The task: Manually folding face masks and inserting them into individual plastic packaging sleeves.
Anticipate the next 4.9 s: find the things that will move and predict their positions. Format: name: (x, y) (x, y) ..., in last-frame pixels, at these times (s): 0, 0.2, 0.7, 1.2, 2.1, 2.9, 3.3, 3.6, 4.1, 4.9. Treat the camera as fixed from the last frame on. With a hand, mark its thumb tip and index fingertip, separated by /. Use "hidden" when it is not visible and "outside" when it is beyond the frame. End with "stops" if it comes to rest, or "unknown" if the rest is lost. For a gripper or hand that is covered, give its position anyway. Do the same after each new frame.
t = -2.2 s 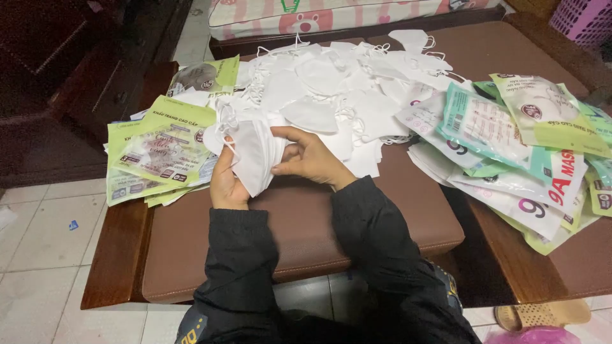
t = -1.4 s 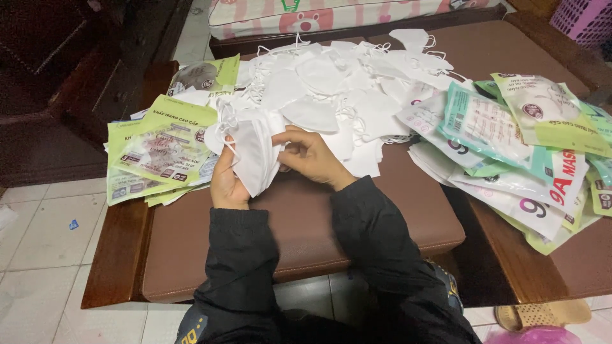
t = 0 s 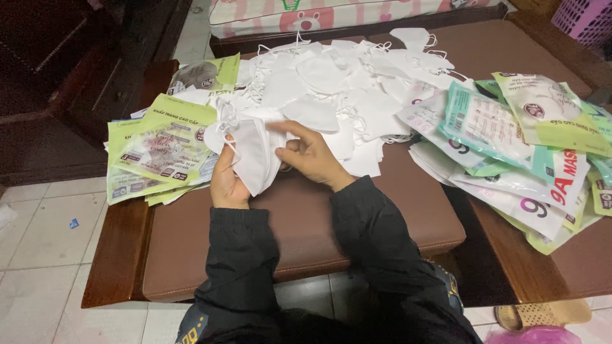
stack of white face masks: (255, 152) (254, 151) (255, 151) (254, 151) (303, 122) stops
green plastic mask pouch: (170, 140) (170, 140) (170, 140) (170, 140) (170, 140) (174, 139) (193, 142) (191, 138) (186, 138) (255, 190)
left hand: (231, 134)/(244, 126) (232, 133)/(244, 125) (231, 133)/(242, 126) (230, 137)/(242, 129) (185, 149)/(173, 149) (170, 167)/(124, 161) (170, 175)/(139, 166) (234, 160)/(202, 139) (207, 143)/(206, 140) (195, 162)/(188, 129)
right hand: (276, 150)/(269, 124) (273, 157)/(269, 138) (273, 155)/(271, 123) (274, 149)/(268, 132) (313, 125)/(326, 106) (311, 128)/(322, 111) stops

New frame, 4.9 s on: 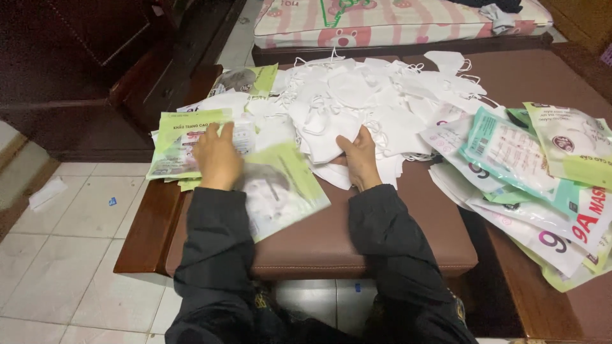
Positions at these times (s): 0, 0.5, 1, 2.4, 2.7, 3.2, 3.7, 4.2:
stack of white face masks: (329, 131) (329, 131) (329, 131) (348, 144) (325, 204) (324, 212) (321, 202) (321, 213)
green plastic mask pouch: (281, 189) (273, 194) (273, 195) (285, 206) (264, 202) (256, 200) (257, 193) (271, 194)
left hand: (231, 157)/(230, 127) (305, 176)/(288, 171) (304, 173)/(293, 161) (319, 226)/(313, 213) (309, 212)/(306, 206) (294, 196)/(292, 184) (295, 196)/(295, 181) (306, 202)/(308, 187)
right hand: (339, 137)/(350, 123) (338, 137)/(348, 122) (338, 136)/(348, 122) (366, 147)/(372, 131) (345, 198)/(344, 172) (336, 207)/(333, 182) (334, 200)/(337, 185) (327, 205)/(330, 190)

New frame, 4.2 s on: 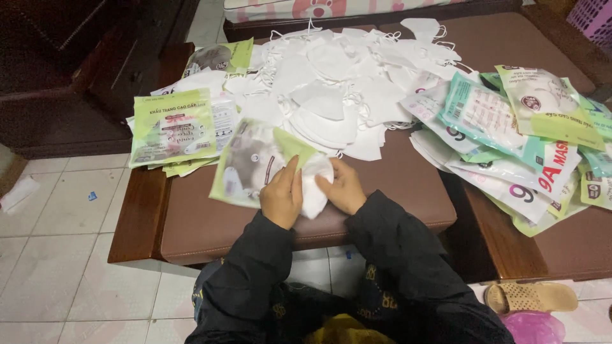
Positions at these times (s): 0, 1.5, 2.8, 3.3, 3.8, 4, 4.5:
stack of white face masks: (312, 183) (284, 175) (298, 199) (310, 200) (318, 185) (332, 163) (401, 107)
green plastic mask pouch: (262, 167) (285, 170) (297, 189) (307, 194) (312, 170) (332, 148) (410, 98)
left hand: (297, 172)/(297, 158) (333, 189)/(333, 177) (273, 157)/(271, 161) (299, 169)/(292, 166) (310, 179)/(296, 162) (305, 179)/(299, 170) (273, 163)/(269, 153)
right hand: (317, 175)/(318, 161) (309, 176)/(312, 168) (312, 164)/(314, 153) (318, 162)/(320, 153) (318, 160)/(322, 145) (341, 140)/(348, 126) (443, 96)/(447, 91)

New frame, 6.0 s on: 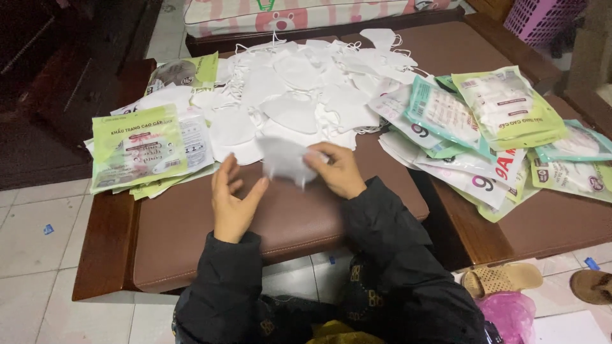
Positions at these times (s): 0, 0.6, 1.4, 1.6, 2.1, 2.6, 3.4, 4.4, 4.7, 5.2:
stack of white face masks: (286, 159) (256, 179) (258, 186) (255, 184) (264, 187) (249, 182) (245, 180) (232, 158) (286, 175) (270, 148)
left hand: (268, 183)/(232, 158) (228, 181)/(226, 156) (236, 180)/(212, 155) (232, 181)/(234, 166) (253, 176)/(249, 168) (228, 179)/(199, 157) (229, 178)/(229, 167) (215, 152)/(214, 144) (281, 155)/(284, 146) (251, 128)/(248, 119)
right hand: (305, 157)/(304, 152) (307, 156)/(302, 151) (304, 164)/(296, 159) (306, 157)/(298, 149) (291, 173)/(284, 167) (299, 167)/(296, 149) (307, 165)/(305, 160) (313, 176)/(309, 174) (299, 160)/(295, 157) (313, 128)/(304, 121)

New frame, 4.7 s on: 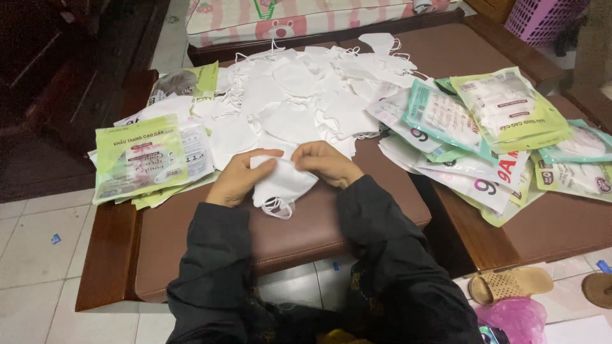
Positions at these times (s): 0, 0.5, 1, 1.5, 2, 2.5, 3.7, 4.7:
stack of white face masks: (282, 182) (267, 154) (259, 154) (236, 148) (234, 147) (257, 151) (257, 159) (260, 152)
left hand: (277, 161)/(280, 152) (247, 136)/(244, 127) (236, 130)/(239, 122) (222, 141)/(183, 117) (208, 144)/(209, 134) (248, 137)/(239, 132) (234, 131)/(246, 136) (248, 137)/(246, 137)
right hand: (295, 166)/(291, 163) (309, 133)/(301, 127) (279, 127)/(274, 123) (284, 142)/(283, 123) (311, 116)/(311, 112) (272, 140)/(274, 135) (300, 122)/(302, 122) (338, 121)/(340, 115)

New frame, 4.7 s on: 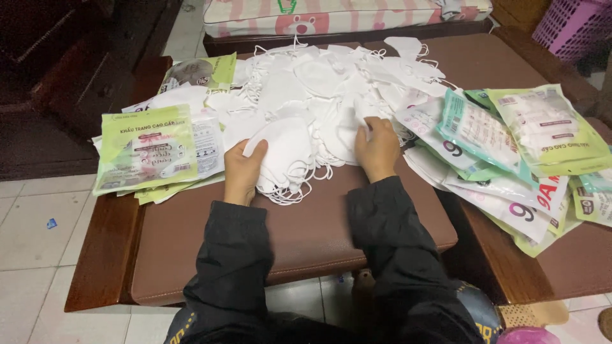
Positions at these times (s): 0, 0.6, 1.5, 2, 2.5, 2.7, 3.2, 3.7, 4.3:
stack of white face masks: (281, 156) (281, 160) (274, 158) (293, 180) (286, 168) (286, 168) (290, 174) stops
left hand: (270, 140)/(268, 139) (270, 141)/(265, 139) (255, 149)/(268, 141) (290, 156)/(287, 155) (269, 144)/(268, 141) (268, 143)/(266, 141) (284, 146)/(282, 148) (274, 146)/(272, 148) (274, 146)/(272, 149)
right hand: (363, 130)/(366, 123) (292, 165)/(292, 151) (363, 120)/(358, 118) (318, 134)/(317, 130) (348, 152)/(343, 141) (359, 124)/(358, 119) (304, 144)/(303, 139) (353, 154)/(349, 141) (354, 133)/(354, 132)

